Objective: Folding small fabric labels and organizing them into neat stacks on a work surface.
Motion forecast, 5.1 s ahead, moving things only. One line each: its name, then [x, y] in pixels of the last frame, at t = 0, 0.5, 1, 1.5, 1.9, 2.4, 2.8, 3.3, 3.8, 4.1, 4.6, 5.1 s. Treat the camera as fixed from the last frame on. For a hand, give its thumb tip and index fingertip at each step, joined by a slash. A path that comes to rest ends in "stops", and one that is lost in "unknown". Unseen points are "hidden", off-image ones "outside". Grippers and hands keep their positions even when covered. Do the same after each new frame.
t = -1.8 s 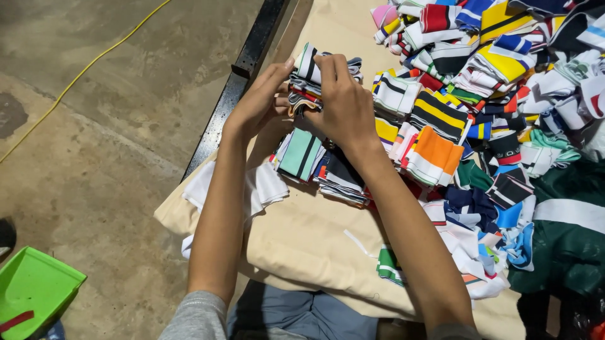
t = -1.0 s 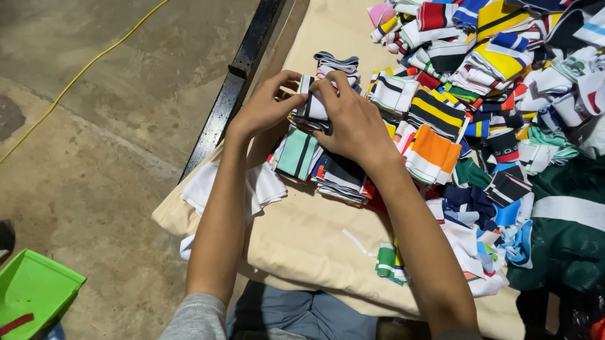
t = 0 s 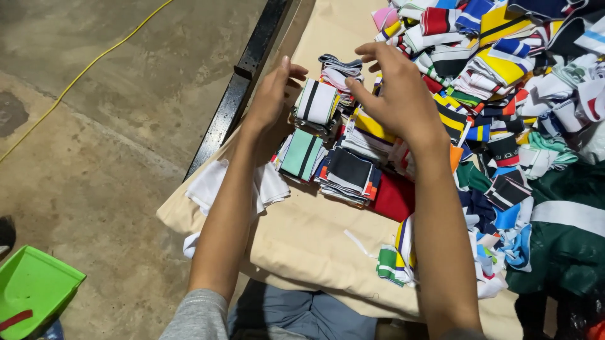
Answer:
white black-striped label bundle: [317, 104] [317, 104] [317, 104] [317, 94] [318, 80] [317, 84] [312, 91] [311, 89] [314, 93] [316, 99] [319, 106] [319, 103]
navy-topped label bundle: [340, 68] [340, 68] [334, 60] [338, 59] [340, 64] [335, 58] [345, 56] stops
left hand: [285, 61]/[307, 74] [296, 21]/[326, 42] [293, 35]/[329, 51] [293, 36]/[330, 49] [325, 54]/[334, 62] [314, 47]/[332, 51] [306, 43]/[328, 51] [302, 40]/[327, 47] [275, 32]/[325, 41] [295, 42]/[325, 69] [320, 66]/[313, 93] [316, 67]/[313, 91]
right hand: [351, 81]/[358, 54] [348, 108]/[348, 45] [346, 106]/[337, 66] [340, 95]/[341, 55] [339, 91]/[347, 56] [340, 99]/[336, 46] [320, 115]/[314, 65] [320, 110]/[312, 71] [316, 118]/[313, 80] [319, 117]/[320, 83] [320, 125]/[323, 81] [314, 129]/[326, 80]

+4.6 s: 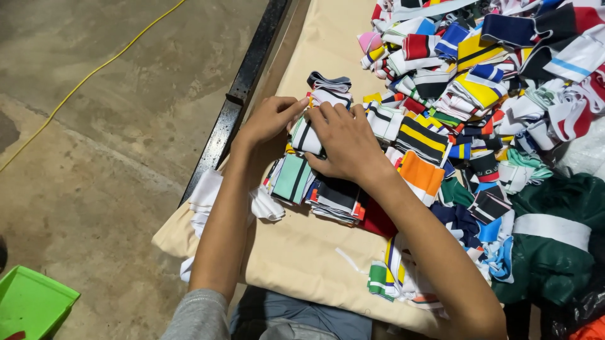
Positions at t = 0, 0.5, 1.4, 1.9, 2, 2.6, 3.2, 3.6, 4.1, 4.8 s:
white black-striped label bundle: [307, 134] [307, 131] [306, 141] [305, 139] [305, 138] [307, 129] [300, 120] [299, 107] [278, 96] [281, 97]
black white-edged label bundle: hidden hidden hidden hidden hidden [331, 141] [320, 145] [314, 142] [309, 140] [302, 140]
left hand: [306, 99]/[301, 121] [303, 98]/[301, 119] [281, 83]/[305, 102] [287, 86]/[311, 106] [288, 85]/[310, 105] [317, 106]/[318, 110] [317, 139]/[317, 112] [309, 110]/[309, 107] [285, 82]/[293, 89] [283, 86]/[291, 92]
right hand: [307, 155]/[309, 115] [302, 159]/[312, 113] [323, 165]/[300, 114] [323, 156]/[304, 119] [321, 158]/[303, 114] [341, 165]/[340, 114] [328, 157]/[326, 131] [319, 162]/[319, 131] [319, 161]/[316, 127] [312, 157]/[302, 113]

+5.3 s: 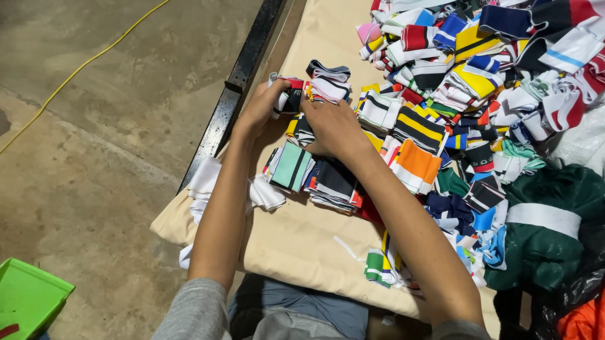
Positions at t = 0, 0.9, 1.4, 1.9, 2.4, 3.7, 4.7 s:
white black-striped label bundle: [288, 94] [288, 93] [290, 93] [288, 93] [286, 90] [321, 228] [310, 215]
left hand: [296, 78]/[298, 89] [298, 74]/[295, 91] [295, 78]/[295, 92] [298, 76]/[296, 91] [294, 75]/[293, 89] [290, 216]/[320, 200] [312, 227]/[298, 203]
right hand: [309, 148]/[305, 108] [310, 147]/[307, 113] [308, 150]/[304, 110] [305, 146]/[306, 116] [308, 149]/[304, 111] [307, 267]/[328, 236] [315, 227]/[317, 210]

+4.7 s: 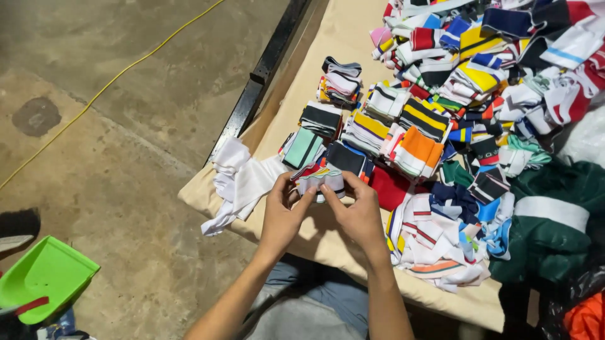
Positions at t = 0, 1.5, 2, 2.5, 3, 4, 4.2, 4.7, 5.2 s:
white black-striped label bundle: [318, 179] [304, 148] [303, 142] [301, 144] [299, 145] [304, 149] stops
left hand: [319, 189]/[308, 170] [299, 156]/[291, 130] [301, 147]/[304, 126] [298, 143]/[285, 116] [296, 136]/[293, 118] [306, 138]/[300, 125] [303, 124]/[294, 112] [338, 121]/[339, 108] [344, 121]/[344, 110]
right hand: [321, 189]/[325, 176] [306, 160]/[314, 136] [303, 185]/[304, 147] [288, 199]/[316, 168] [283, 186]/[308, 147] [292, 201]/[310, 172] [296, 206]/[312, 180] [296, 216]/[296, 209] [296, 216]/[296, 213]

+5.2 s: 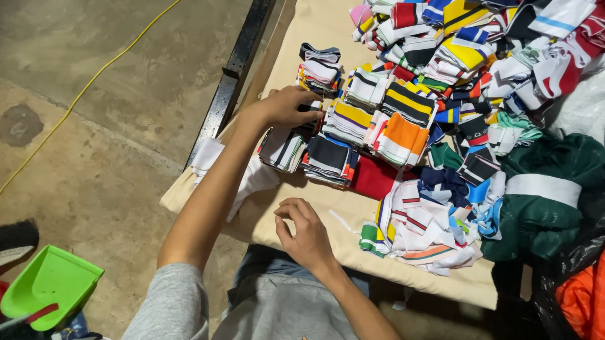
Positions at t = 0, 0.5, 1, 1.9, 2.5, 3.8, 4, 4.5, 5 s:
navy-topped label bundle: [320, 58] [320, 58] [320, 58] [321, 56] [325, 55] [317, 61] [313, 65] [313, 70] [314, 76]
left hand: [321, 114]/[322, 101] [325, 112]/[324, 99] [309, 134]/[308, 114] [313, 71]/[310, 38] [322, 33]/[307, 40] [315, 68]/[320, 58] [314, 72]/[318, 63] [312, 78]/[321, 68] [310, 67]/[311, 59]
right hand: [278, 217]/[278, 214] [278, 218]/[277, 216] [277, 218]/[277, 216] [343, 130]/[336, 129] [331, 36]/[339, 51] [318, 65]/[328, 75] [314, 71]/[326, 79] [317, 76]/[329, 80] [324, 75]/[328, 69]

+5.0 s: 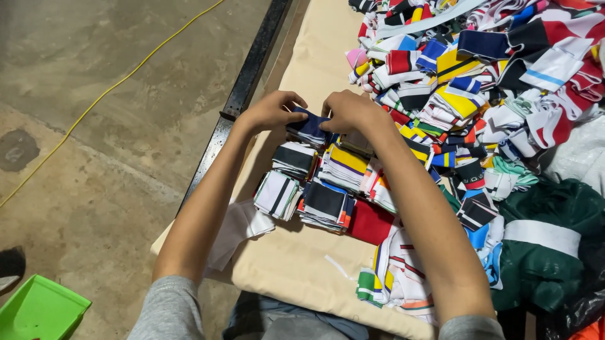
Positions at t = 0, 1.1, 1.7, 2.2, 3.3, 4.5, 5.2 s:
navy-topped label bundle: [310, 126] [323, 134] stops
green white-striped label: [367, 286] [367, 286] [367, 286] [367, 286] [364, 271] [363, 269] [361, 292]
left hand: [306, 118]/[308, 108] [303, 114]/[299, 98] [330, 132]/[330, 119] [350, 191]/[358, 180] [368, 279]/[376, 264] [366, 278]/[359, 274] [348, 265]/[353, 244]
right hand: [320, 125]/[325, 118] [360, 147]/[358, 127] [374, 278]/[374, 269] [390, 271]/[393, 265] [387, 275]/[396, 263] [374, 284]/[381, 284] [378, 326]/[380, 324]

